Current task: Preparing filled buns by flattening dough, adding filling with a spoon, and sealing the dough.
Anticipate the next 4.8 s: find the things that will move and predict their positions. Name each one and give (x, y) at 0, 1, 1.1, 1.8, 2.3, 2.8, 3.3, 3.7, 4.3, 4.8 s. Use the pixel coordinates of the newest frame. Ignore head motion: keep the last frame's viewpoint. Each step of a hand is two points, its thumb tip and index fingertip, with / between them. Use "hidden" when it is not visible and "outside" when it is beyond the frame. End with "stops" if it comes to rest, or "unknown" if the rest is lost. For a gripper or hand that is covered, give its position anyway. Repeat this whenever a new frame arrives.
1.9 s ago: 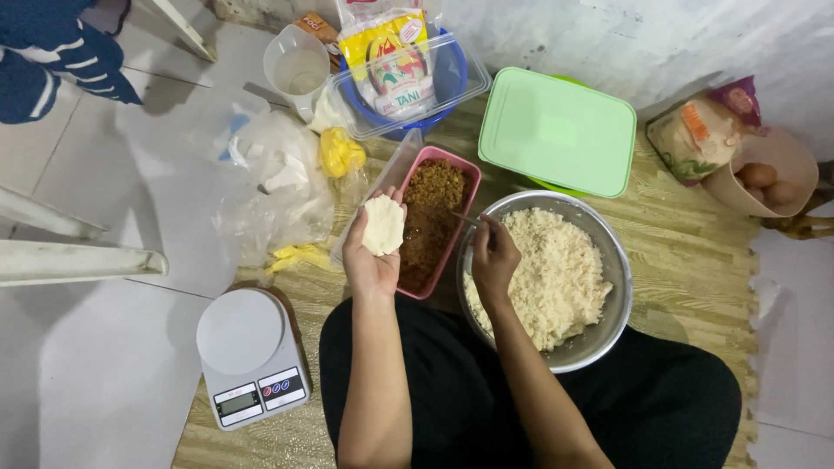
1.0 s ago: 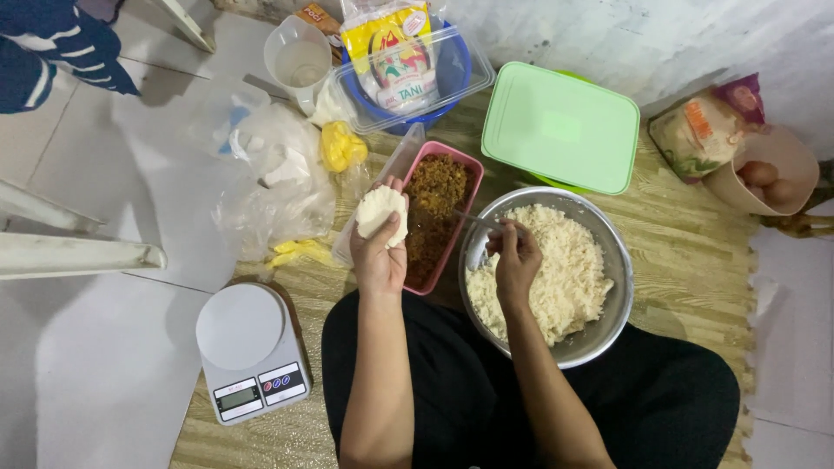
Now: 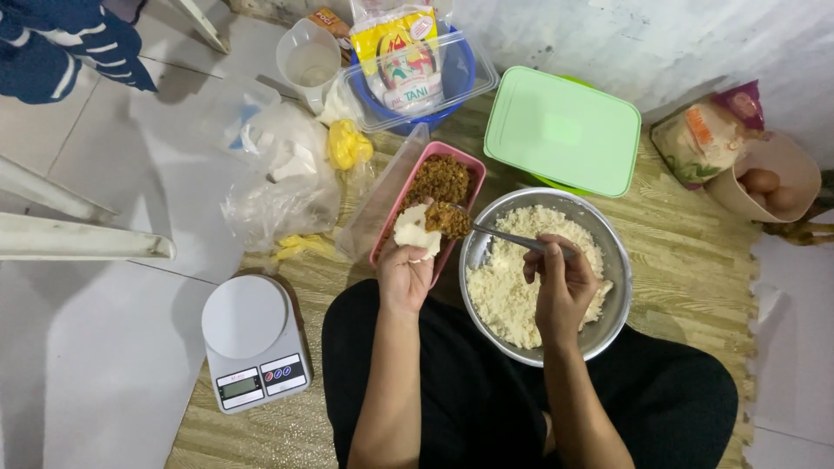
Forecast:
metal spoon: (493, 233) (476, 236) (483, 233) (488, 230) (475, 237) (476, 239) (471, 242) (489, 248) (478, 250) (479, 240)
left hand: (426, 249)/(417, 198) (387, 223)/(415, 200) stops
right hand: (555, 245)/(543, 237) (530, 256)/(517, 254) (542, 250)/(527, 244) (537, 245)/(527, 242) (519, 249)/(508, 248) (528, 254)/(517, 250) (515, 250)/(506, 249) (539, 254)/(527, 251) (525, 252)/(513, 251) (531, 242)/(518, 239)

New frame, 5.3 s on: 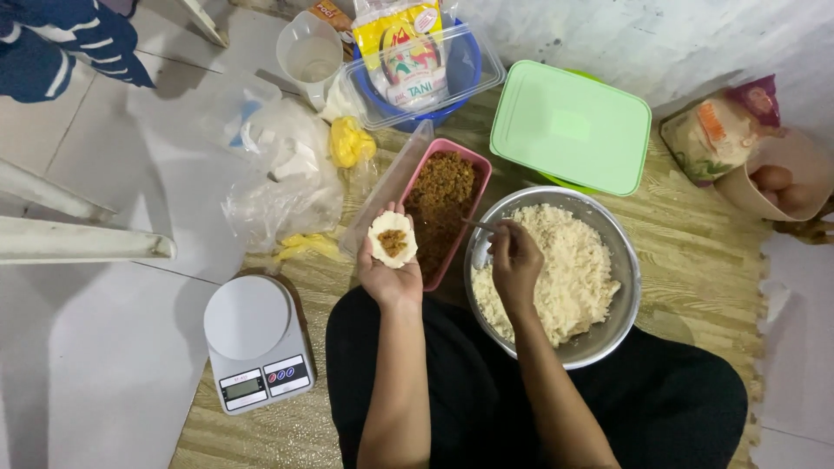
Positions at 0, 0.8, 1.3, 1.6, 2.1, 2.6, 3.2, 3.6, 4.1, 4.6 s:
flattened white dough disc: (392, 240) (381, 245) (404, 240) (405, 239) (422, 236) stops
metal spoon: (474, 224) (461, 221) (494, 228) (496, 228) (480, 247) (487, 244) (495, 239) (491, 245) (484, 255) (488, 251)
left hand: (365, 239)/(377, 210) (352, 245)/(366, 216) (377, 235)/(394, 210) (379, 232)/(395, 209) (397, 223)/(422, 202) (397, 224)/(421, 201) (402, 229)/(420, 201) (405, 228)/(424, 200) (403, 228)/(431, 204) (400, 225)/(434, 202)
right hand: (505, 228)/(497, 225) (495, 227)/(486, 222) (545, 231)/(534, 228) (546, 234)/(535, 229) (515, 262)/(504, 265) (526, 263)/(511, 265) (536, 260)/(522, 261) (528, 262)/(514, 266) (523, 265)/(507, 274) (534, 267)/(524, 276)

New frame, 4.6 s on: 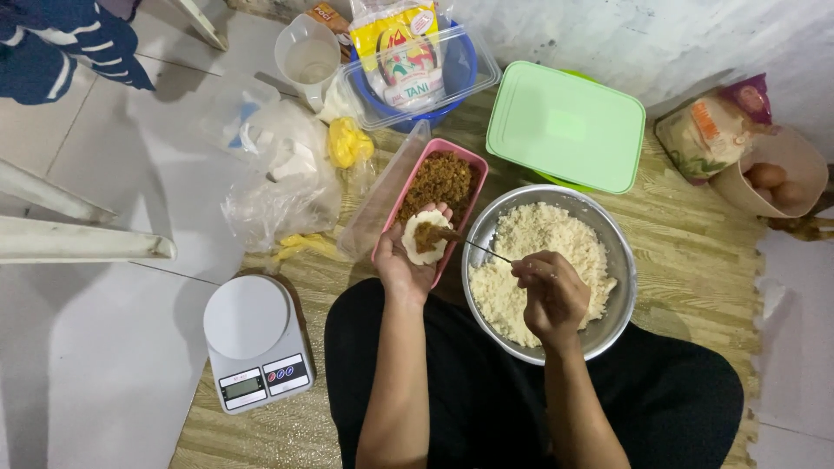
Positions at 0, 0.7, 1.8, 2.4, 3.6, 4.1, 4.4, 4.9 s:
flattened white dough disc: (425, 237) (426, 236) (424, 236) (417, 235) (384, 245) (388, 242) (403, 238) (418, 236)
metal spoon: (483, 249) (484, 254) (480, 249) (504, 222) (453, 217) (469, 223) (493, 226) (491, 236)
left hand: (397, 224)/(430, 202) (396, 224)/(428, 201) (393, 223)/(428, 201) (383, 223)/(416, 202) (358, 245)/(366, 218) (359, 241)/(372, 214) (371, 229)/(394, 206) (383, 222)/(417, 202)
right hand: (529, 263)/(518, 273) (533, 269)/(523, 277) (524, 263)/(512, 269) (559, 243)/(543, 241) (467, 220)/(462, 213) (512, 227)/(503, 222) (547, 235)/(536, 228) (548, 252)/(535, 245)

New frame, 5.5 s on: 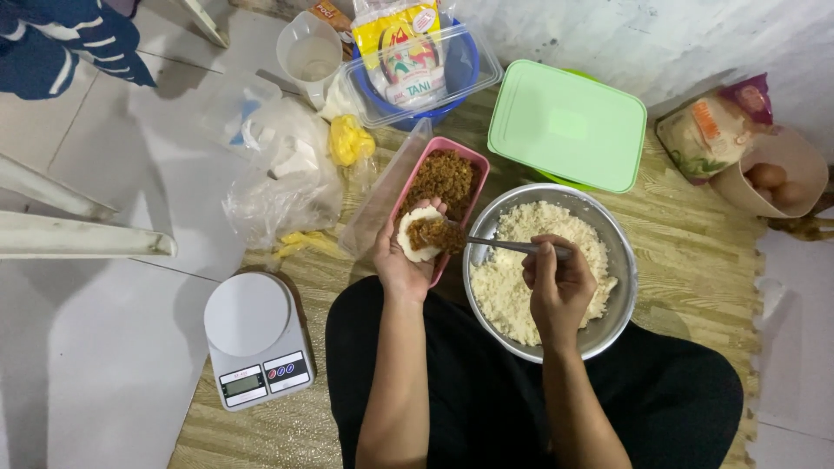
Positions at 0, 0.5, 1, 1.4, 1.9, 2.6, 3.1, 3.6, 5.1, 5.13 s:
flattened white dough disc: (421, 234) (422, 233) (423, 235) (425, 237) (425, 237) (404, 234) (379, 241) (381, 241) (409, 230) (409, 231)
metal spoon: (489, 242) (484, 243) (481, 245) (482, 242) (485, 238) (504, 228) (464, 227) (458, 220) (468, 252) (468, 252)
left hand: (388, 220)/(424, 200) (389, 219)/(426, 200) (388, 219)/(427, 203) (388, 218)/(430, 205) (389, 219)/(429, 204) (372, 226)/(397, 203) (350, 239)/(363, 213) (353, 240)/(365, 213) (373, 221)/(405, 197) (372, 221)/(405, 197)
right hand: (547, 242)/(534, 241) (542, 243)/(527, 241) (537, 244)/(521, 241) (540, 239)/(525, 238) (542, 235)/(528, 235) (562, 236)/(550, 231) (483, 229)/(479, 225) (475, 223)/(471, 221) (507, 279)/(490, 287) (507, 279)/(491, 287)

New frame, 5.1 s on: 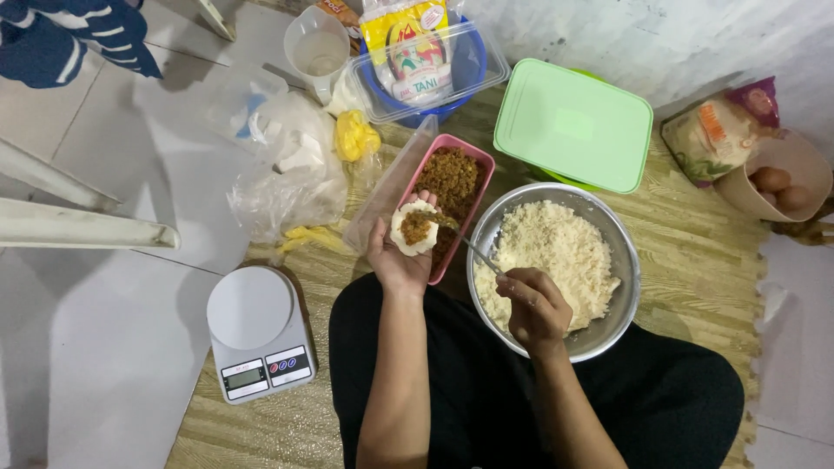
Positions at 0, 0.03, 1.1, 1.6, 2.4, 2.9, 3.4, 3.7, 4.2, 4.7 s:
flattened white dough disc: (414, 228) (414, 228) (421, 230) (423, 231) (388, 230) (384, 232) (367, 236) (392, 227) (412, 223) (410, 223)
metal spoon: (474, 250) (474, 250) (490, 242) (486, 246) (474, 222) (461, 217) (470, 218) (489, 216) (465, 248) (466, 251)
left hand: (378, 218)/(411, 195) (378, 218)/(411, 195) (385, 217)/(424, 197) (386, 215)/(428, 198) (359, 229)/(375, 202) (355, 233)/(367, 206) (338, 236)/(348, 207) (361, 222)/(380, 196) (377, 213)/(406, 192) (377, 214)/(406, 191)
right hand: (513, 278)/(497, 286) (514, 278)/(497, 286) (551, 249)/(538, 246) (546, 249)/(534, 247) (499, 229)/(495, 225) (473, 220)/(470, 217) (506, 223)/(496, 219) (535, 229)/(526, 222) (498, 275)/(488, 284) (501, 276)/(488, 282)

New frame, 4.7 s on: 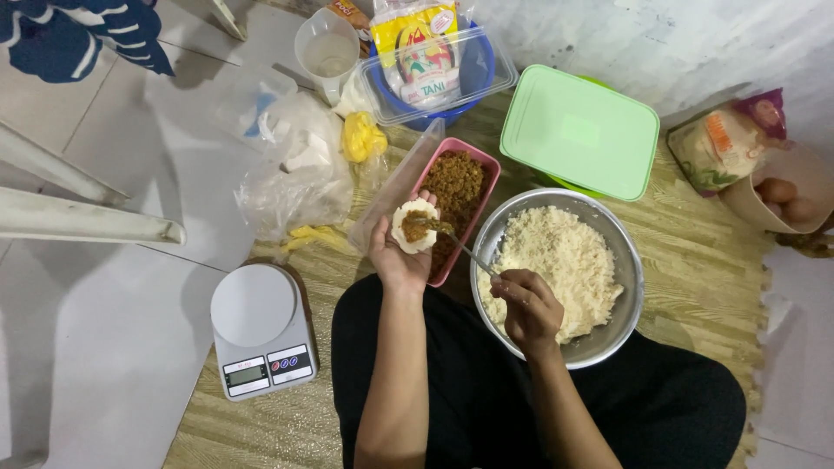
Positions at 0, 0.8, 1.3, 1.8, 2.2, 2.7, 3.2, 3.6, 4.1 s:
metal spoon: (470, 255) (477, 248) (479, 247) (478, 247) (480, 251) (493, 240) (488, 241) stops
right hand: (506, 280)/(492, 286) (515, 276)/(501, 280) (535, 273)/(520, 264) (533, 254)/(521, 250) (538, 257)/(524, 253) (547, 263)/(539, 256) (534, 264)/(524, 261) (545, 253)/(531, 246) (536, 249)/(524, 243)

